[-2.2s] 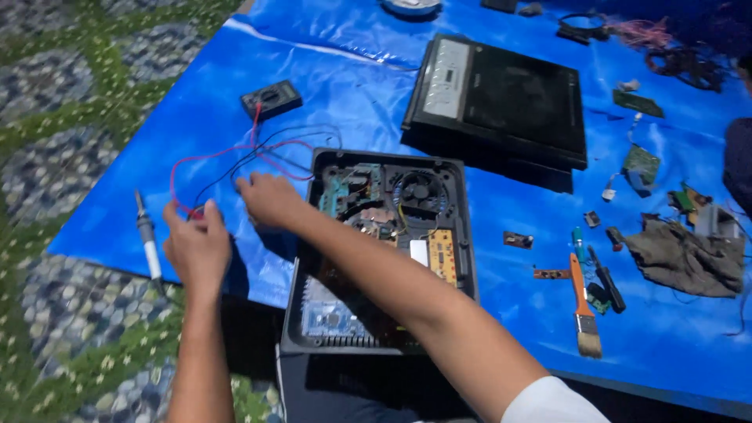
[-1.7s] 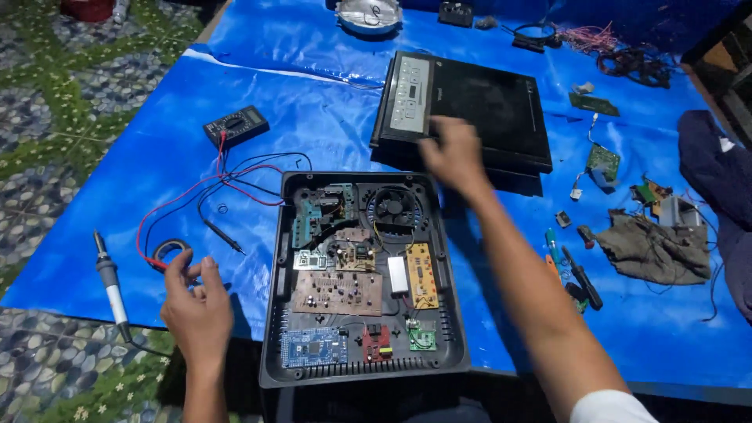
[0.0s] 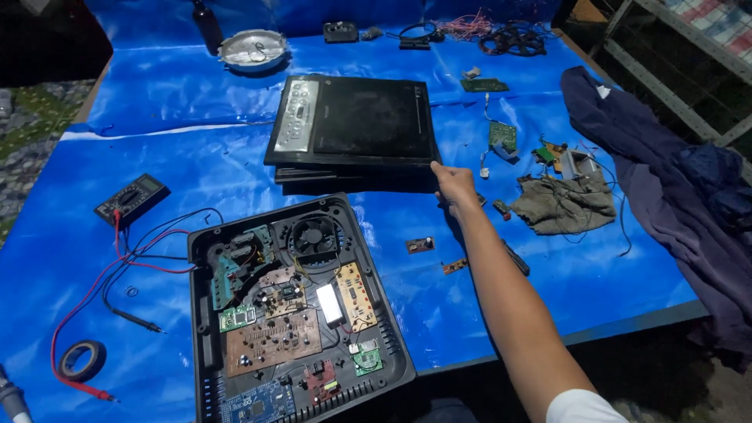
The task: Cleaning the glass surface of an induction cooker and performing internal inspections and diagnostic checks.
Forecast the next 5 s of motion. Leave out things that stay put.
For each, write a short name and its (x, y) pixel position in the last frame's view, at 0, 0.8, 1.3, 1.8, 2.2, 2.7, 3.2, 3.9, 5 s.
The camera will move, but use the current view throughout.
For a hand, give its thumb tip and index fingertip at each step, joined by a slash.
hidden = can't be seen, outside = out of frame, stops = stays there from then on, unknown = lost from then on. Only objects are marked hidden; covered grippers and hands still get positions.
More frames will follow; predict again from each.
black glass cooker top with silver control panel: (355, 120) (340, 117) (337, 108) (321, 272) (317, 326) (290, 327) (291, 321) (303, 303) (290, 307)
right hand: (433, 163)/(439, 172) (410, 144)/(408, 152) (426, 142)/(417, 135) (443, 163)/(412, 162) (382, 189)/(382, 201) (333, 191)/(334, 195) (331, 193)/(340, 193) (336, 191)/(338, 192) (342, 210)/(342, 204)

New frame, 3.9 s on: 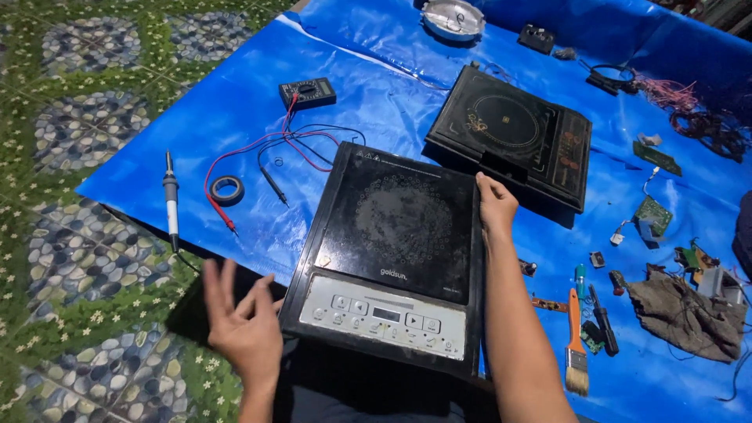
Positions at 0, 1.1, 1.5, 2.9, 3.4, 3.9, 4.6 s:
grey cleaning cloth: (687, 318) (687, 318) (687, 318) (687, 318) (687, 318) (711, 316) (650, 213)
left hand: (262, 286)/(202, 265) (303, 281)/(293, 269) (296, 292)/(288, 271) unknown
right hand: (479, 175)/(478, 177) (478, 193)/(476, 188) (501, 226)/(505, 212) (473, 290)/(501, 262) (489, 295)/(511, 264) (658, 300)/(671, 287) outside

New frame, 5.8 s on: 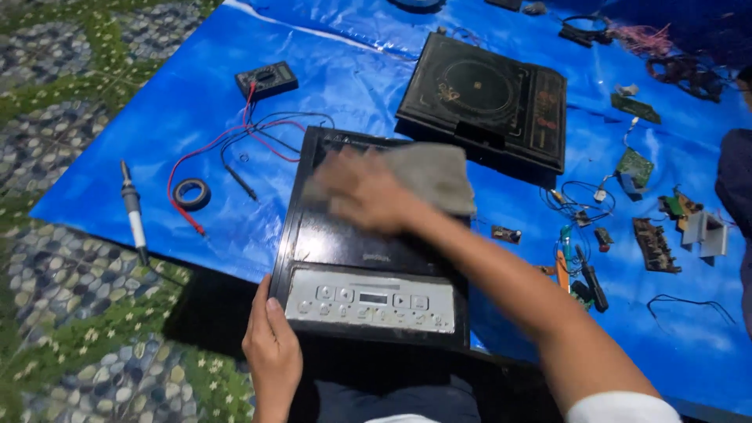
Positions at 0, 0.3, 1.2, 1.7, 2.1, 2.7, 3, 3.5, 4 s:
grey cleaning cloth: (414, 179) (358, 204) (348, 252) (417, 286) (425, 273) (424, 149) (440, 197) (441, 192) (462, 221)
left hand: (271, 304)/(266, 276) (267, 309)/(264, 285) (263, 316)/(263, 291) (264, 312)/(264, 289) stops
right hand: (333, 207)/(315, 176) (290, 264)/(266, 234) (311, 351)/(277, 308) (368, 360)/(356, 295) (366, 339)/(352, 287) (431, 146)/(441, 126) (435, 204)/(451, 171) (431, 197)/(452, 165) (436, 221)/(454, 188)

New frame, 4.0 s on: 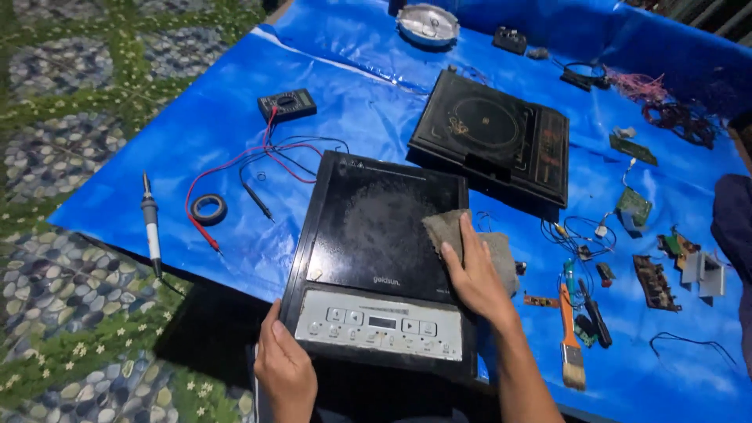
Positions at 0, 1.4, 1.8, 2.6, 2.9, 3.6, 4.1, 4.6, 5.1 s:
grey cleaning cloth: (472, 247) (490, 292) (486, 261) (485, 281) (490, 299) (486, 320) (453, 336) (413, 333) (386, 299)
left hand: (276, 326)/(274, 303) (275, 327)/(271, 304) (274, 325)/(273, 303) (272, 327)/(273, 302) (273, 325)/(273, 303) (274, 325)/(274, 302) (275, 324)/(275, 303) (253, 326)/(283, 309) (272, 322)/(276, 310)
right hand: (445, 246)/(462, 215) (436, 295)/(456, 251) (433, 257)/(456, 218) (435, 303)/(458, 254) (432, 312)/(457, 262) (414, 377)/(447, 323) (361, 383)/(351, 358) (327, 390)/(306, 350) (289, 321)/(270, 287)

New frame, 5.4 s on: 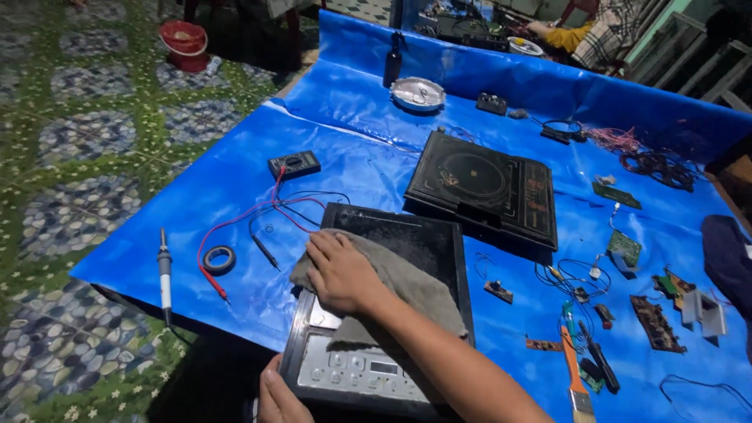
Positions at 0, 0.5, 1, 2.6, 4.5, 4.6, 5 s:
grey cleaning cloth: (388, 288) (379, 266) (386, 240) (464, 271) (410, 353) (405, 352) (435, 360)
right hand: (306, 272)/(306, 242) (311, 266)/(305, 239) (320, 218)/(318, 204) (436, 271)/(436, 242) outside/(282, 391) (300, 420)/(279, 380) outside/(344, 396)

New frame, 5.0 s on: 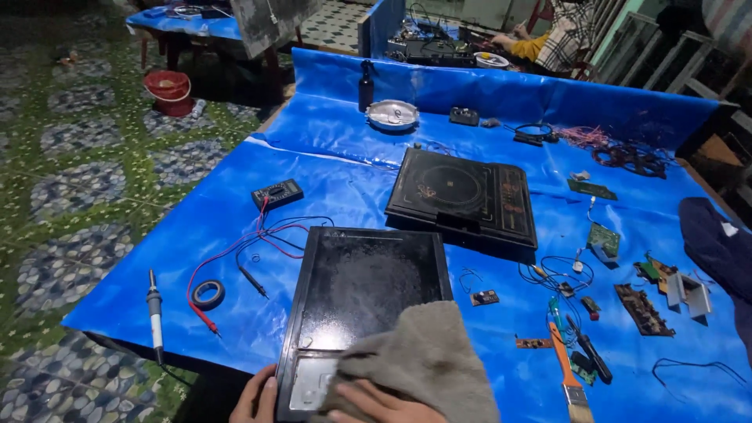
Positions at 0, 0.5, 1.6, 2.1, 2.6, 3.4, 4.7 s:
grey cleaning cloth: (417, 364) (408, 362) (426, 362) (427, 355) (398, 357) (395, 345) (420, 258)
left hand: (272, 377)/(279, 368) (278, 365)/(279, 353) (278, 371)/(279, 352) (279, 373)/(281, 356) (270, 372)/(281, 358) (275, 381)/(276, 368) (275, 378)/(283, 361)
right hand: outside/(329, 409) outside/(314, 391) (353, 422)/(338, 381) (376, 421)/(360, 378) (303, 413)/(290, 378) (300, 411)/(283, 369) (370, 239)/(367, 220)

